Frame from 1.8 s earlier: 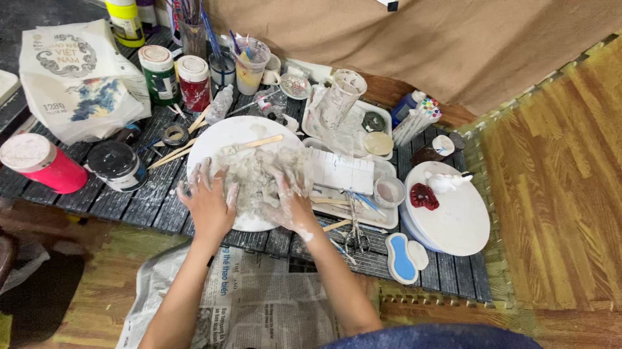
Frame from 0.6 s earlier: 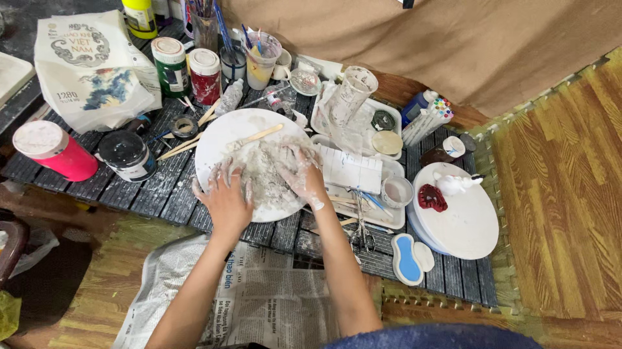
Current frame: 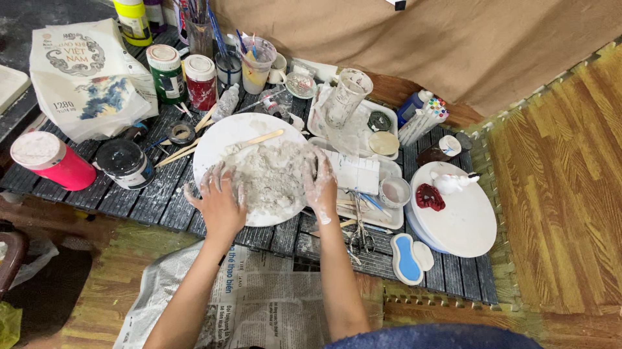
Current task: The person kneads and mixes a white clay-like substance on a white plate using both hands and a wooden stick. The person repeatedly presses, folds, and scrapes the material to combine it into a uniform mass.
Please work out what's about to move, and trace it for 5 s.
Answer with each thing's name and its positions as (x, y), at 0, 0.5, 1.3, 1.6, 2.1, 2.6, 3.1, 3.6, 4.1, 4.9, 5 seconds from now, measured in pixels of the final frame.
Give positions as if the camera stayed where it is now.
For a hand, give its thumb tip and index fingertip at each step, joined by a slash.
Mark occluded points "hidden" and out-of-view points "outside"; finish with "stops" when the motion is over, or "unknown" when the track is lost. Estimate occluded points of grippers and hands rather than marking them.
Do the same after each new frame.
grey-white clay mass: (269, 176) (267, 178) (269, 178) (268, 177) (264, 176) (262, 175) (255, 185) (281, 177) (287, 174) (218, 188) (213, 187)
left hand: (242, 187)/(230, 170) (239, 188)/(228, 168) (239, 188)/(228, 169) (235, 187)/(227, 170) (233, 188)/(225, 170) (234, 198)/(229, 174) (232, 206)/(226, 183) (285, 205)/(273, 174) (296, 187)/(288, 157) (205, 198)/(224, 184) (197, 196)/(216, 182)
right hand: (306, 162)/(313, 146) (291, 174)/(301, 156) (296, 172)/(300, 162) (298, 180)/(319, 145) (257, 194)/(264, 174) (266, 185)/(287, 165) (252, 165)/(256, 162) (314, 177)/(309, 159) (292, 203)/(303, 185) (301, 193)/(306, 182) (299, 198)/(311, 178)

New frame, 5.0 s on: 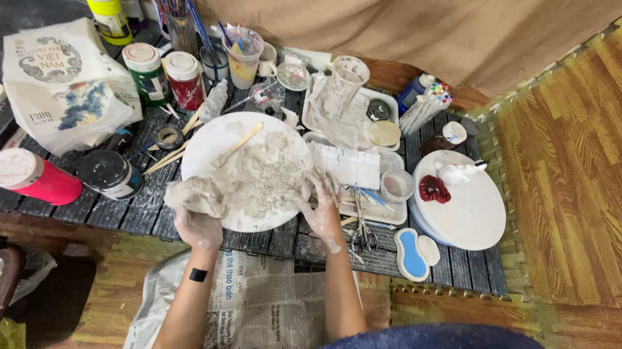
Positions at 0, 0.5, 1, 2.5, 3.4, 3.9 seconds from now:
grey-white clay mass: (196, 197) (192, 183) (199, 186) (240, 187) (240, 172) (241, 179)
left hand: (178, 209)/(199, 191) (174, 184)/(186, 167) (181, 189)/(191, 172) (187, 182)/(220, 166) (179, 202)/(196, 180) (187, 202)/(199, 182)
right hand: (291, 200)/(303, 178) (284, 188)/(286, 177) (301, 163)/(306, 146) (277, 177)/(284, 155) (223, 188)/(230, 149) (237, 181)/(251, 144)

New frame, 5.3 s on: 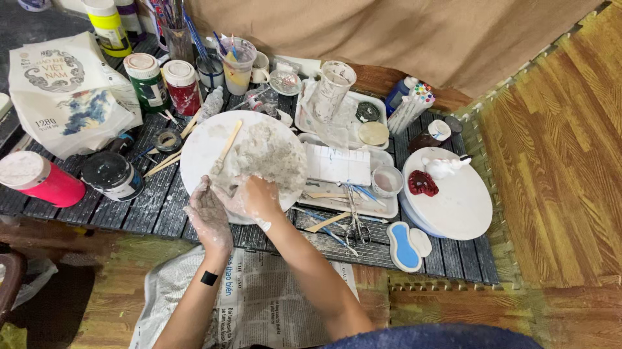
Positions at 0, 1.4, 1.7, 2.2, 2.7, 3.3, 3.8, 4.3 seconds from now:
grey-white clay mass: (255, 173) (265, 187) (270, 180) (261, 185) (230, 179) (256, 174) (253, 173) (264, 158)
left hand: (185, 206)/(205, 183) (281, 192)/(265, 178) (281, 190)/(269, 172) (258, 187)/(241, 159) (171, 185)/(193, 160) (226, 184)/(220, 165) (233, 185)/(221, 168) (212, 177)/(202, 157)
right hand: (215, 192)/(222, 184) (314, 182)/(306, 173) (308, 187)/(298, 182) (290, 185)/(296, 167) (213, 216)/(228, 165) (259, 184)/(275, 148) (243, 178)/(243, 157) (259, 147)/(269, 146)

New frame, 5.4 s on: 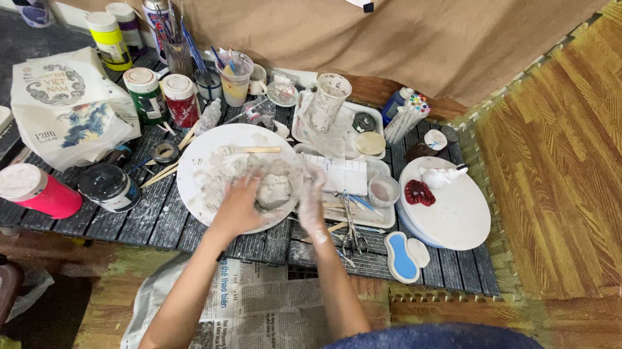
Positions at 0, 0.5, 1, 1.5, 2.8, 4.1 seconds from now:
grey-white clay mass: (273, 188) (279, 185) (275, 190) (250, 192) (227, 196) (258, 188)
left hand: (282, 214)/(267, 167) (295, 191)/(286, 174) (303, 212)/(299, 171) (146, 195)/(198, 152) (185, 209)/(198, 204) (282, 200)/(270, 177)
right hand: (308, 178)/(310, 164) (340, 186)/(330, 176) (310, 192)/(307, 183) (238, 210)/(238, 194) (238, 189)/(258, 158) (359, 188)/(317, 159)

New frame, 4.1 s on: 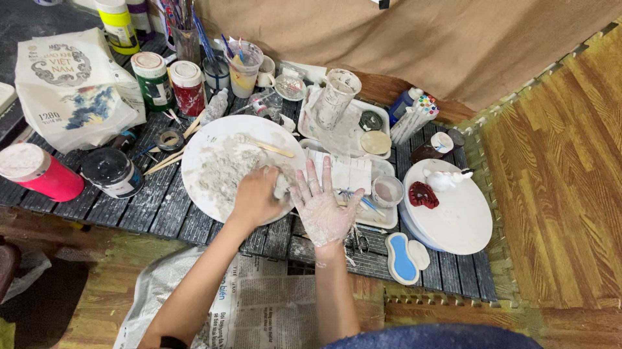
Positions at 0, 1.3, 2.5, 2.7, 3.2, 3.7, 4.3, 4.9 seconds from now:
grey-white clay mass: (266, 183) (220, 180) (243, 172) stops
left hand: (288, 197)/(277, 173) (211, 182)/(188, 161) (306, 235)/(284, 193) (305, 231)/(284, 196) (285, 192)/(272, 167) (216, 159)/(247, 154) (181, 152)/(242, 148) (191, 152)/(248, 135)
right hand: (366, 189)/(326, 158) (224, 181)/(236, 180) (363, 184)/(330, 148) (361, 186)/(329, 152) (337, 176)/(300, 139) (226, 160)/(216, 137) (210, 189)/(211, 137) (218, 152)/(219, 118)

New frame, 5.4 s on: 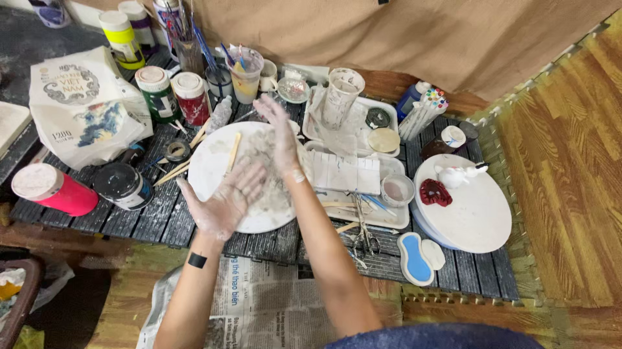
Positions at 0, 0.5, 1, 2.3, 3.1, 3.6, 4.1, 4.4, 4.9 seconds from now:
left hand: (173, 181)/(250, 161) (295, 210)/(265, 170) (303, 224)/(282, 194) (234, 193)/(272, 174) (283, 191)/(271, 167) (287, 206)/(267, 176) (288, 208)/(270, 179) (299, 220)/(284, 183) (301, 208)/(281, 173)
right hand: (285, 113)/(265, 94) (323, 131)/(273, 108) (320, 134)/(273, 111) (291, 125)/(295, 103) (327, 140)/(291, 121) (326, 141)/(290, 116) (324, 140)/(288, 117) (325, 140)/(287, 118) (313, 147)/(272, 125)

